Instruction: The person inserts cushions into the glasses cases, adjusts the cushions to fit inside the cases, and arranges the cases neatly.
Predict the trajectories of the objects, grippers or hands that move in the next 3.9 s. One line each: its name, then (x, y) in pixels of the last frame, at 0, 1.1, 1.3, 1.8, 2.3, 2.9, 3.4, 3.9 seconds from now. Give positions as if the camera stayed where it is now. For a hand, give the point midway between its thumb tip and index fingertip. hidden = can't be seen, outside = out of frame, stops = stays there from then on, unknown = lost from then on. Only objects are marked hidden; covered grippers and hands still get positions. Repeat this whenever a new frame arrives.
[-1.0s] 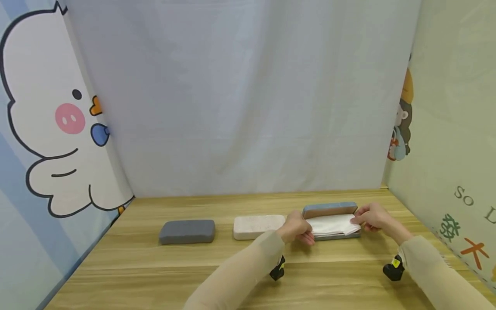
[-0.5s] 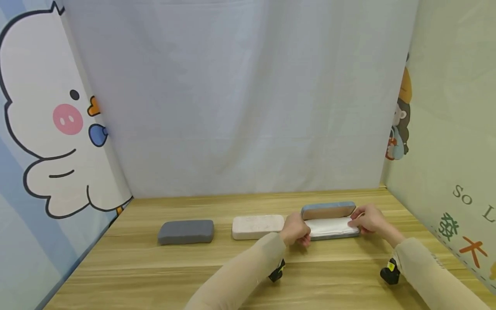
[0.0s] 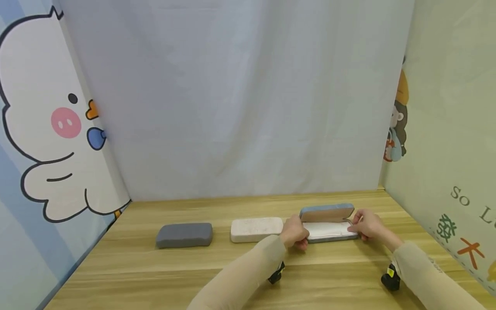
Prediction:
left hand: (299, 233) (304, 221) (304, 223) stops

